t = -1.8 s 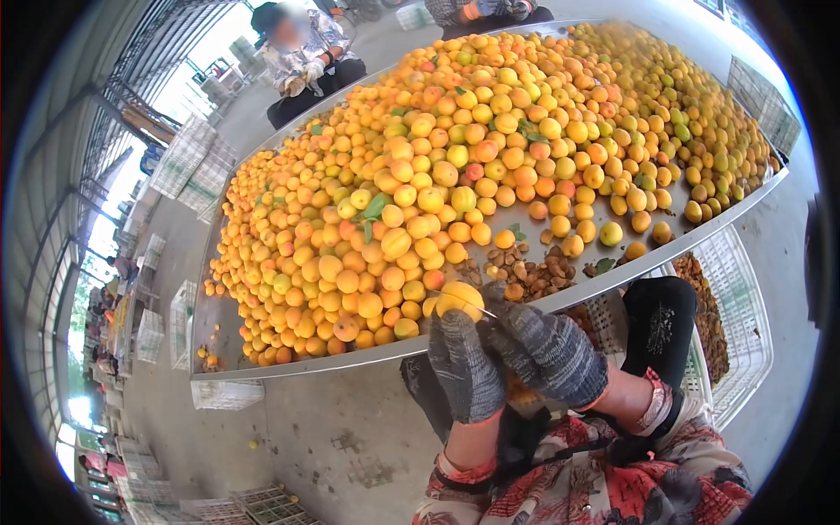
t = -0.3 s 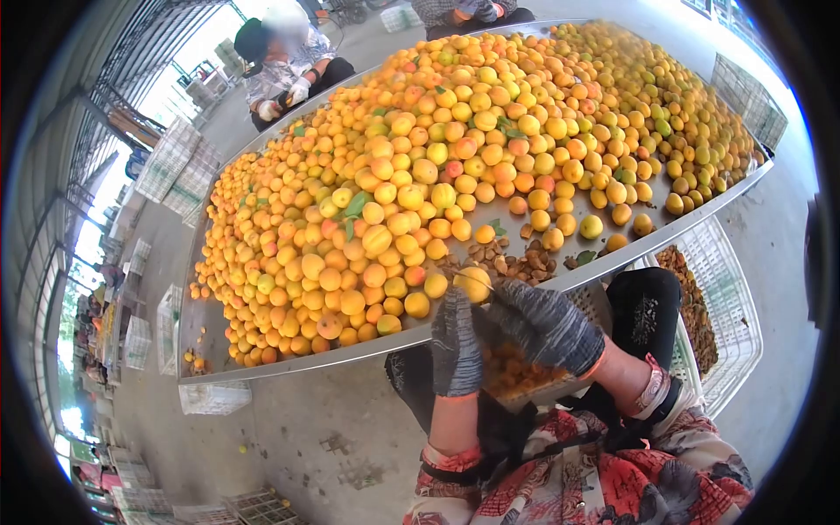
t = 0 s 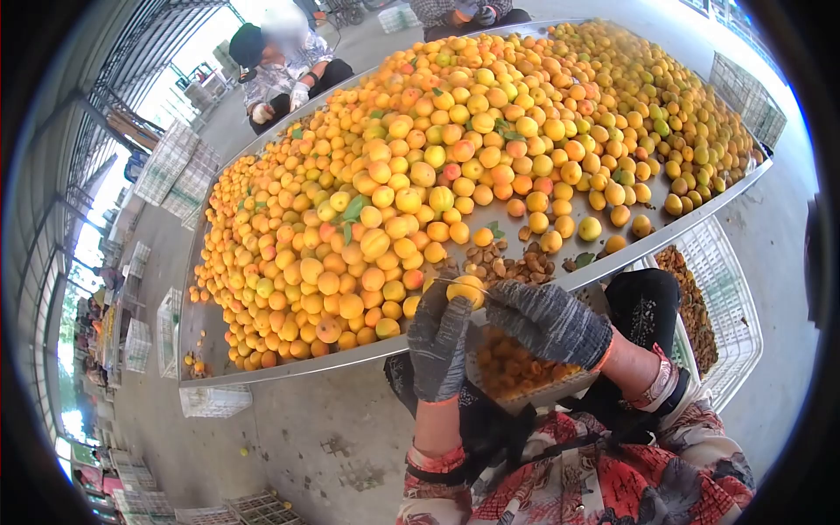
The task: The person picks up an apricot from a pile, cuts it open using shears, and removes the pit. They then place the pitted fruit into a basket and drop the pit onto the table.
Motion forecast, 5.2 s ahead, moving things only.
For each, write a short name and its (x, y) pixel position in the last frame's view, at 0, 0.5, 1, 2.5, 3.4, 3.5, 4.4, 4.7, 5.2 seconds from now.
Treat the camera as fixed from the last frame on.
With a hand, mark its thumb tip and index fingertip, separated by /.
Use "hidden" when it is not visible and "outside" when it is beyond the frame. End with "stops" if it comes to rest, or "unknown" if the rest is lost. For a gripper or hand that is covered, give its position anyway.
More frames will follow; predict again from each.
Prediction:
curved pitting knife: (483, 291) (487, 289) (490, 290) (484, 289) (487, 292) (489, 290) (503, 298) (528, 307) (561, 307)
yellow-orange apricot: (466, 293) (472, 286) (473, 282) (465, 279) (471, 284) (472, 282) (501, 314) (492, 313) (513, 320)
left hand: (455, 300)/(455, 286) (464, 298)/(467, 290) (466, 296)/(471, 283) (463, 292)/(466, 281) (476, 290)/(474, 283) (476, 289)/(475, 285) (483, 307)/(493, 292) (463, 301)/(480, 291) (501, 335)/(493, 320)
right hand: (515, 334)/(491, 310) (514, 324)/(496, 303) (508, 327)/(495, 296) (508, 331)/(487, 300) (516, 343)/(489, 317) (516, 343)/(490, 315) (500, 339)/(490, 282) (501, 336)/(503, 301) (539, 335)/(536, 298)

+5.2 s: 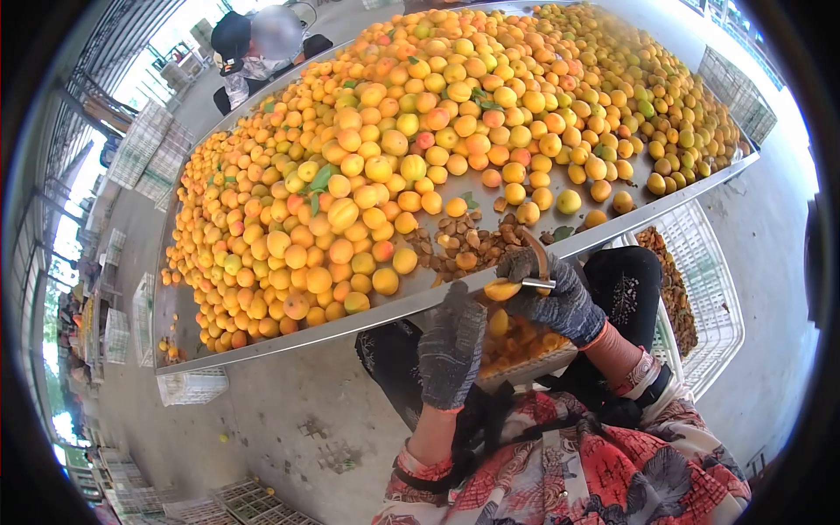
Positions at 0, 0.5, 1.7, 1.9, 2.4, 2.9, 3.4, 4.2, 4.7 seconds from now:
curved pitting knife: (539, 280) (595, 215) (518, 237) (536, 197) (545, 177) (534, 198) (487, 258) (528, 162) (510, 162)
yellow-orange apricot: (488, 293) (465, 290) (476, 281) (477, 279) (481, 272) (478, 270) (464, 276) hidden hidden
left hand: (476, 309)/(467, 293) (451, 290)/(464, 263) (490, 293)/(471, 270) (483, 274)/(463, 258) (461, 255)/(476, 245) (463, 252)/(476, 240) (441, 257)/(455, 249) (483, 300)/(486, 285) (478, 285)/(483, 275)
right hand: (517, 310)/(513, 270) (571, 221)/(556, 195) (499, 230)/(496, 201) (498, 207)/(499, 184) (524, 178)/(515, 165) (520, 186)/(520, 180) (479, 276)/(468, 251) (527, 177)/(527, 161) (517, 186)/(517, 164)

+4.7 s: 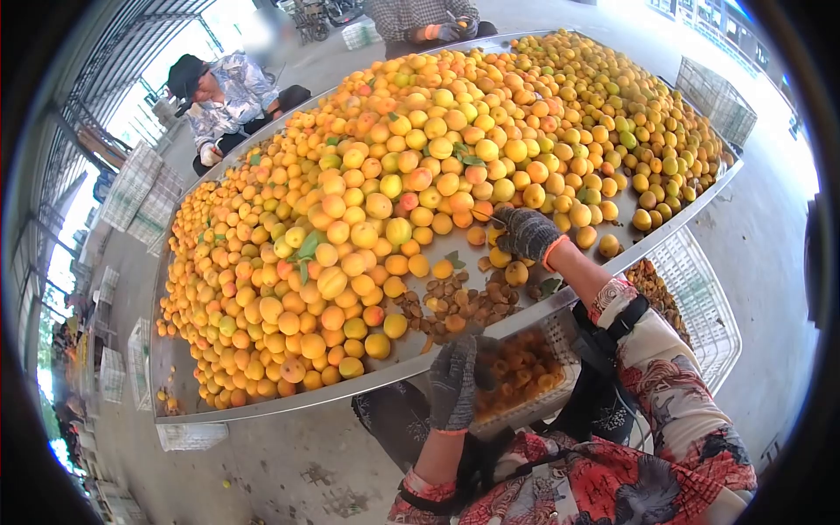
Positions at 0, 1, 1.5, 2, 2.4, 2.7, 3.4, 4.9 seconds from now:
curved pitting knife: (493, 219) (449, 344) (449, 348) (465, 340) (462, 336) (465, 331) (469, 331) (515, 316)
blemished orange apricot: (499, 234) (409, 345) (413, 348) (437, 349) (435, 332) (439, 338) (448, 328) (432, 352)
left hand: (467, 349)/(471, 338) (408, 355)/(420, 319) (419, 363)/(422, 317) (431, 356)/(428, 331) (429, 346)/(439, 320) (444, 346)/(435, 320) (448, 337)/(435, 316) (406, 344)/(433, 324)
right hand: (501, 243)/(501, 220) (478, 381)/(462, 351) (461, 386)/(452, 346) (492, 368)/(469, 349) (481, 378)/(462, 354) (499, 366)/(475, 350) (493, 367)/(476, 345) (494, 361)/(489, 328)

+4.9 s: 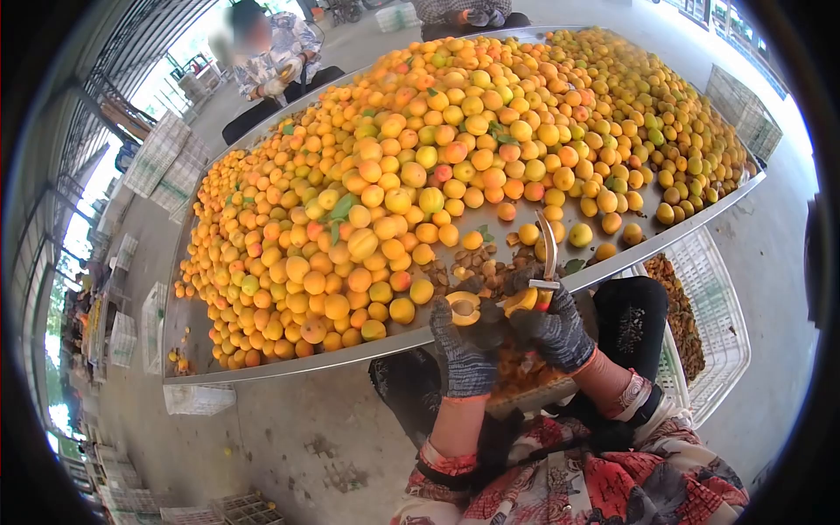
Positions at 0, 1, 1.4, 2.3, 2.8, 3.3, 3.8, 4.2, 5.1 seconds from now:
curved pitting knife: (545, 281) (568, 224) (519, 190) (498, 186) (471, 231) (476, 264) (540, 193) (523, 187) (514, 259)
blemished orange apricot: (463, 308) (492, 311) (479, 285) (456, 264) (437, 255) (454, 273) hidden hidden hidden
red-blushed apricot: (534, 192) (534, 192) (534, 192) (534, 192) (534, 192) (534, 192) (532, 185) (531, 182) (483, 272)
left hand: (436, 302)/(463, 286) (465, 288)/(489, 284) (462, 268)/(466, 261) (434, 243)/(457, 248) (416, 250)/(439, 244) (449, 278)/(442, 265) (511, 348)/(505, 330) (523, 342)/(523, 326) (491, 282)/(470, 252)
right hand: (522, 323)/(519, 291) (544, 222)/(540, 209) (501, 193)/(495, 178) (483, 186)/(482, 180) (461, 241)/(460, 239) (463, 286)/(462, 281) (547, 208)/(541, 188) (538, 194)/(529, 183) (502, 287)/(487, 246)

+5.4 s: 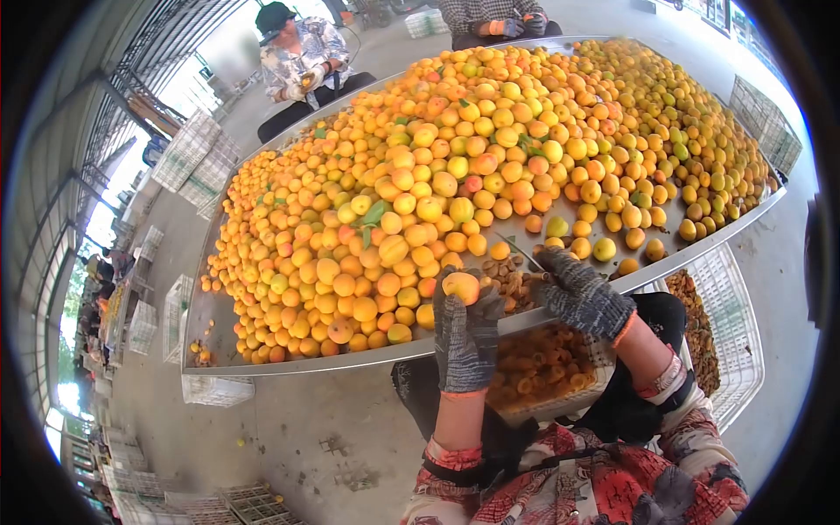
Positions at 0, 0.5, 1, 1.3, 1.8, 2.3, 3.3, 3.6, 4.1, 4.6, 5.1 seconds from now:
curved pitting knife: (535, 266) (524, 305) (499, 314) (500, 310) (501, 302) (504, 306) (521, 303) (556, 299) (554, 296) (552, 301) (548, 285)
red-blushed apricot: (461, 289) (463, 295) (467, 301) (475, 300) (473, 299) (481, 296) (512, 315) (511, 318) (510, 325) (510, 343) hidden
left hand: (453, 299)/(463, 275) (441, 304)/(461, 281) (464, 307)/(462, 289) (450, 304)/(474, 289) (480, 307)/(479, 287) (486, 308)/(474, 289) (489, 305)/(503, 301) (484, 313)/(498, 302) (513, 337)/(507, 314) (497, 337)/(505, 332) (522, 316)/(519, 302)
right hand: (536, 296)/(527, 262) (538, 336)/(530, 300) (508, 347)/(504, 319) (511, 348)/(507, 325) (519, 346)/(501, 308) (529, 349)/(511, 321) (514, 345)/(509, 289) (525, 340)/(529, 303) (539, 316)/(531, 291) (527, 320)/(527, 301) (532, 294)/(524, 288)

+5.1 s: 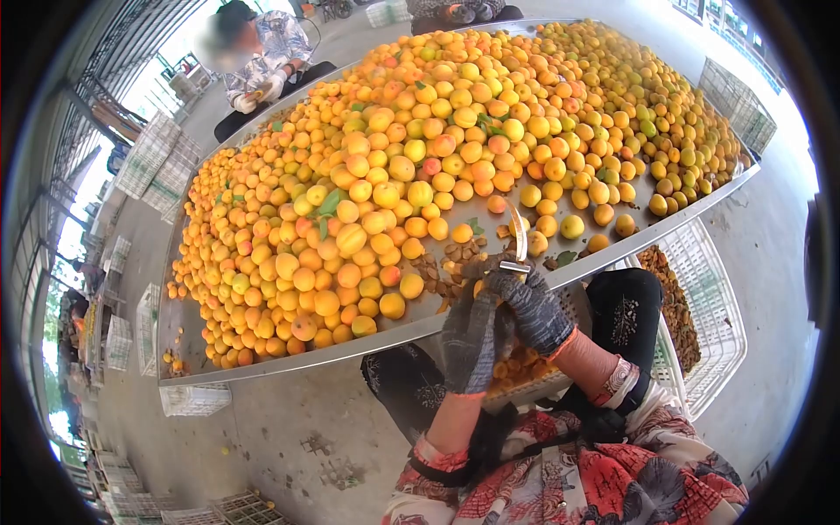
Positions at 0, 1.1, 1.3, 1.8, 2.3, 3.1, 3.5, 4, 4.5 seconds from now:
curved pitting knife: (514, 265) (506, 240) (503, 237) (497, 244) (476, 264) (550, 166) (512, 233) (461, 283) (463, 285)
golden apricot: (554, 169) (554, 169) (554, 169) (554, 169) (556, 168) (559, 166) (482, 250) (421, 278) (438, 286)
left hand: (488, 299)/(485, 285) (467, 267)/(466, 253) (449, 263)/(461, 255) (437, 255)/(452, 247) (454, 258)/(461, 255) (499, 317)/(498, 301) (464, 268)/(477, 269) (399, 289)/(435, 260) (428, 298)/(434, 270)
right hand: (497, 276)/(489, 270) (491, 260)/(482, 247) (488, 256)/(481, 245) (481, 262)/(478, 244) (475, 284)/(466, 251) (554, 184)/(556, 159) (503, 256)/(486, 213) (477, 317)/(468, 284) (479, 323)/(470, 280)

